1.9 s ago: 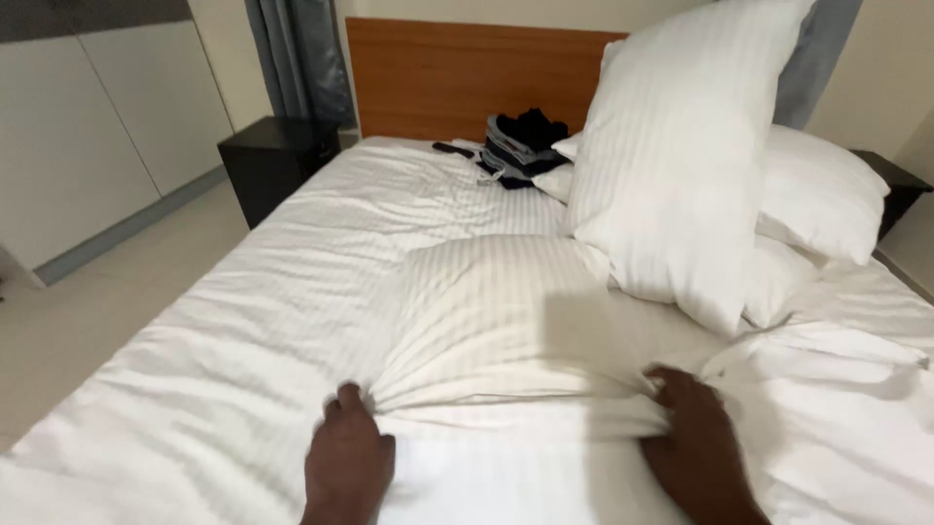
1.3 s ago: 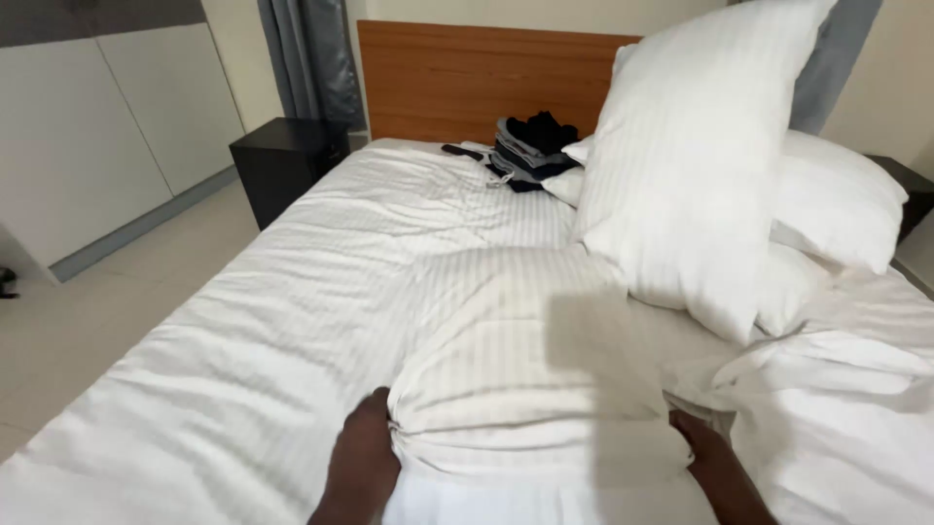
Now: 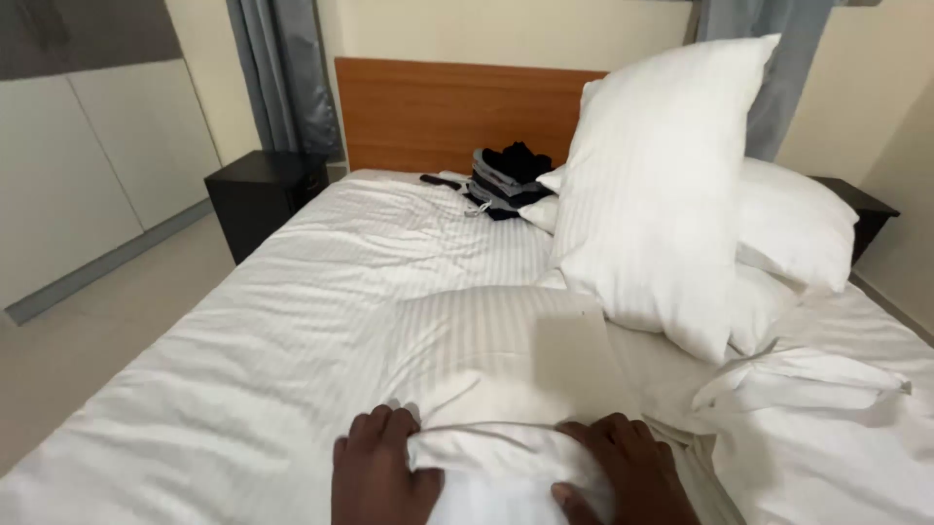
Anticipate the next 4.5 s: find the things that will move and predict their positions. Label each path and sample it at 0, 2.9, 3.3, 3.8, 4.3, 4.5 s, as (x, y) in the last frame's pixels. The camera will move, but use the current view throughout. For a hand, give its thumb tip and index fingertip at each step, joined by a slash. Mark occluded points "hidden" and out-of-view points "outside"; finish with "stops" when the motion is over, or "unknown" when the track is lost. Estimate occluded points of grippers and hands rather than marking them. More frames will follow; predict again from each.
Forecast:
cream striped pillowcase: (499, 372) (465, 364) (474, 356) (498, 373) (490, 369) (496, 375)
white pillow: (499, 499) (499, 492) (522, 482) (513, 495) (507, 508) (509, 524)
left hand: (429, 464)/(417, 428) (428, 468)/(427, 403) (457, 479)/(458, 418) (398, 430)/(388, 423) (353, 447)/(373, 388) (364, 455)/(367, 440)
right hand: (563, 481)/(570, 425) (574, 519)/(573, 501) (601, 455)/(575, 387) (629, 436)/(634, 400) (650, 456)/(659, 433) (648, 459)/(661, 430)

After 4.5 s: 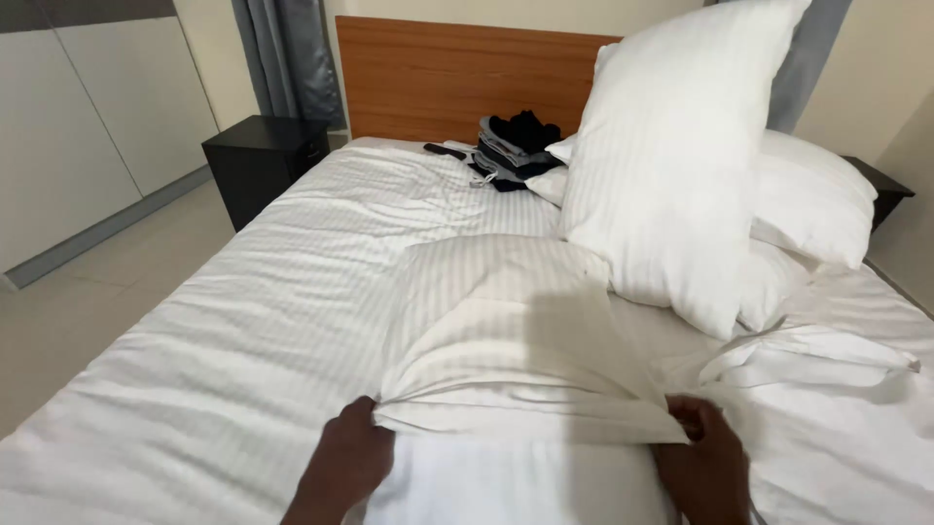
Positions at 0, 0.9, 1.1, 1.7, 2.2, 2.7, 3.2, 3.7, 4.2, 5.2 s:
white pillow: (518, 481) (518, 490) (531, 488) (522, 470) (537, 495) (558, 485) (572, 491) (520, 478) (518, 487) (527, 455)
left hand: (376, 413)/(378, 399) (468, 425)/(444, 369) (459, 409)/(435, 366) (387, 394)/(373, 345) (471, 427)/(460, 406) (492, 436)/(515, 415) (518, 452)/(495, 392) (469, 392)/(467, 387) (398, 397)/(388, 369) (427, 427)/(407, 368)
right hand: (657, 423)/(671, 396) (572, 431)/(581, 382) (612, 412)/(613, 364) (656, 423)/(652, 375) (593, 454)/(601, 393) (613, 412)/(628, 371) (647, 429)/(620, 411) (580, 445)/(575, 413) (628, 433)/(629, 406) (621, 429)/(621, 381)

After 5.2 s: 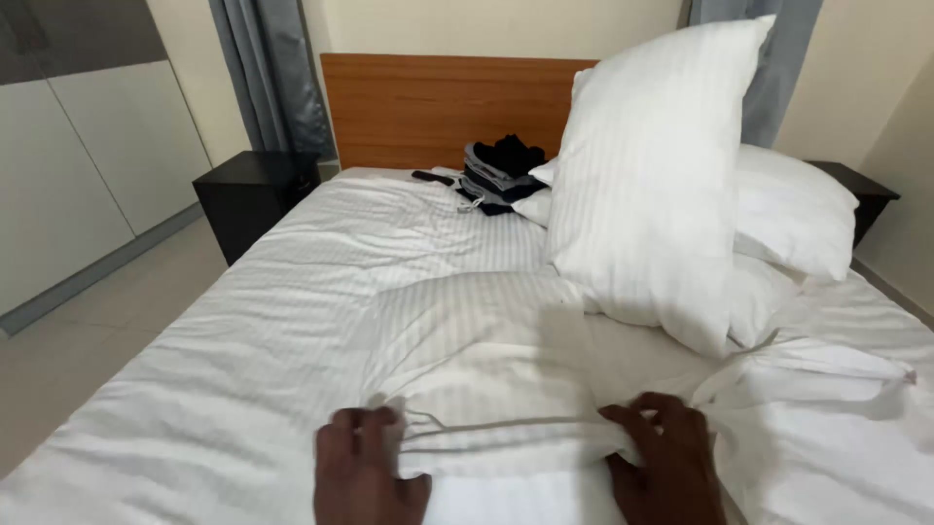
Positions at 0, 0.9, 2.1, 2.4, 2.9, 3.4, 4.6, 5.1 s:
cream striped pillowcase: (489, 372) (485, 351) (488, 372) (499, 349) (484, 354) (489, 355) (489, 358) (492, 363)
white pillow: (518, 499) (521, 495) (513, 517) (513, 498) (513, 481) (520, 480) (517, 478) (528, 485)
left hand: (413, 473)/(389, 412) (471, 463)/(428, 408) (444, 476)/(443, 446) (455, 440)/(441, 401) (428, 447)/(415, 416) (419, 433)/(426, 412) (406, 438)/(393, 448) (423, 450)/(413, 411)
right hand: (616, 464)/(613, 413) (578, 463)/(592, 404) (565, 445)/(559, 435) (559, 452)/(564, 413) (584, 440)/(587, 414) (613, 422)/(601, 394) (622, 424)/(611, 386) (602, 437)/(606, 409)

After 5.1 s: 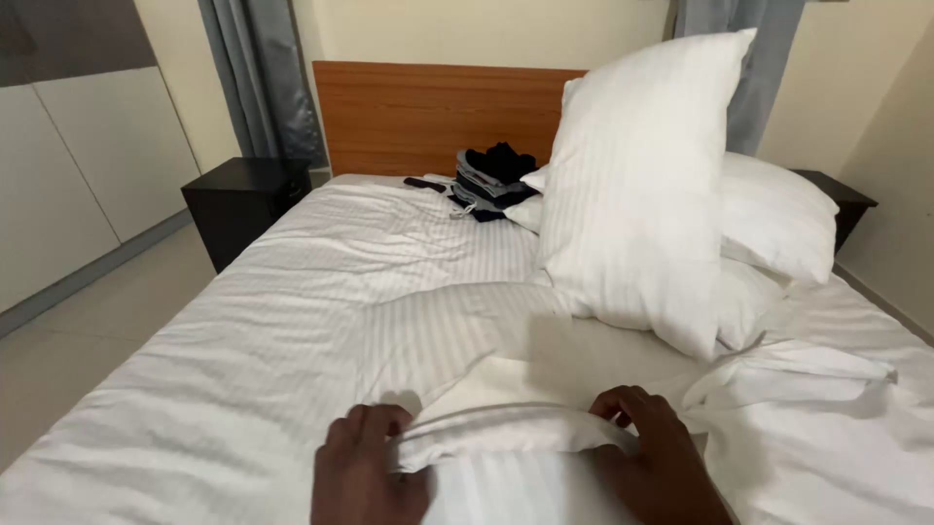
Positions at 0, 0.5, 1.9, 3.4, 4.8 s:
white pillow: (518, 490) (518, 484) (516, 475) (528, 492) outside
left hand: (413, 456)/(402, 416) (403, 456)/(409, 413) (399, 461)/(408, 408) (439, 488)/(430, 462) (363, 454)/(345, 453)
right hand: (592, 440)/(595, 412) (619, 425)/(615, 391) (612, 444)/(602, 407) (589, 430)/(593, 424) (623, 464)/(624, 436)

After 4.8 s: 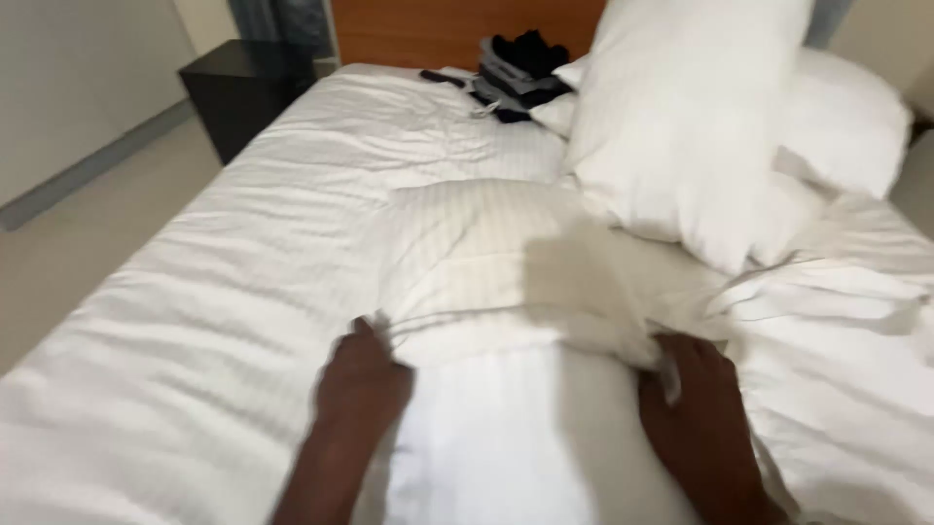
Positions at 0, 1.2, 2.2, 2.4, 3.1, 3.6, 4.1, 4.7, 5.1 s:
cream striped pillowcase: (499, 271) (512, 274) (506, 241) (507, 238) (517, 245) (514, 244) (504, 269) (511, 275) (522, 272)
white pillow: (522, 437) (537, 460) (531, 371) (531, 371) (531, 374) (532, 375) (516, 406) (529, 428) (547, 412)
left hand: (390, 340)/(372, 338) (419, 341)/(423, 301) (444, 322)/(427, 298) (442, 319)/(416, 264) (416, 313)/(386, 293) (379, 299)/(392, 276) (376, 358)/(382, 333) (395, 333)/(393, 301) (428, 345)/(413, 297)
right hand: (651, 360)/(654, 334) (630, 353)/(621, 320) (612, 353)/(626, 283) (615, 351)/(631, 285) (640, 333)/(645, 310) (674, 318)/(673, 281) (652, 364)/(640, 339) (652, 362)/(661, 343) (674, 358)/(679, 317)

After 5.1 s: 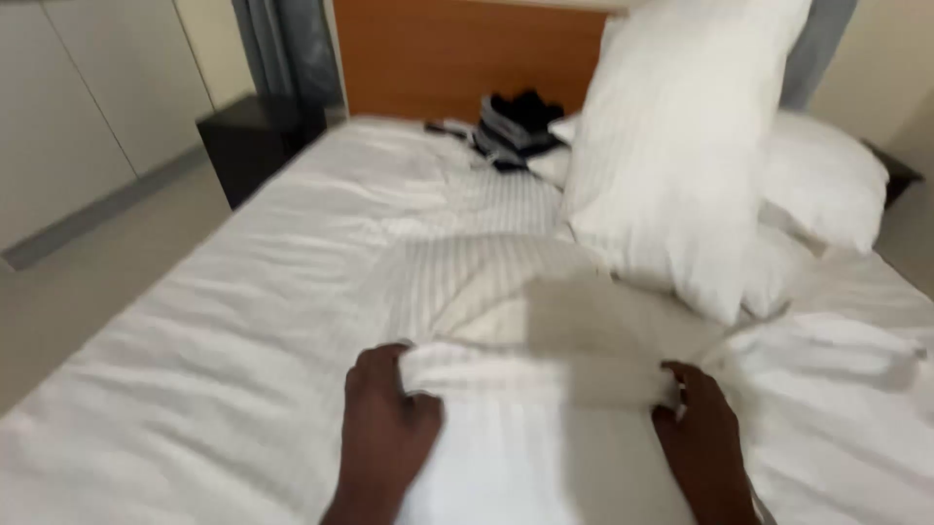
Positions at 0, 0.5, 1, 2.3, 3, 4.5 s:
cream striped pillowcase: (511, 321) (499, 303) (497, 304) (511, 300) (507, 318) (502, 303)
white pillow: (537, 464) (541, 432) (534, 427) (536, 439) (523, 453) (527, 430)
left hand: (418, 396)/(404, 347) (466, 396)/(452, 355) (435, 386)/(420, 336) (420, 368)/(417, 337) (378, 400)/(388, 361) (413, 376)/(406, 339)
right hand: (662, 407)/(665, 366) (621, 369)/(614, 356) (620, 377)/(616, 342) (657, 370)/(653, 343) (666, 410)/(660, 384) (639, 366)/(649, 348)

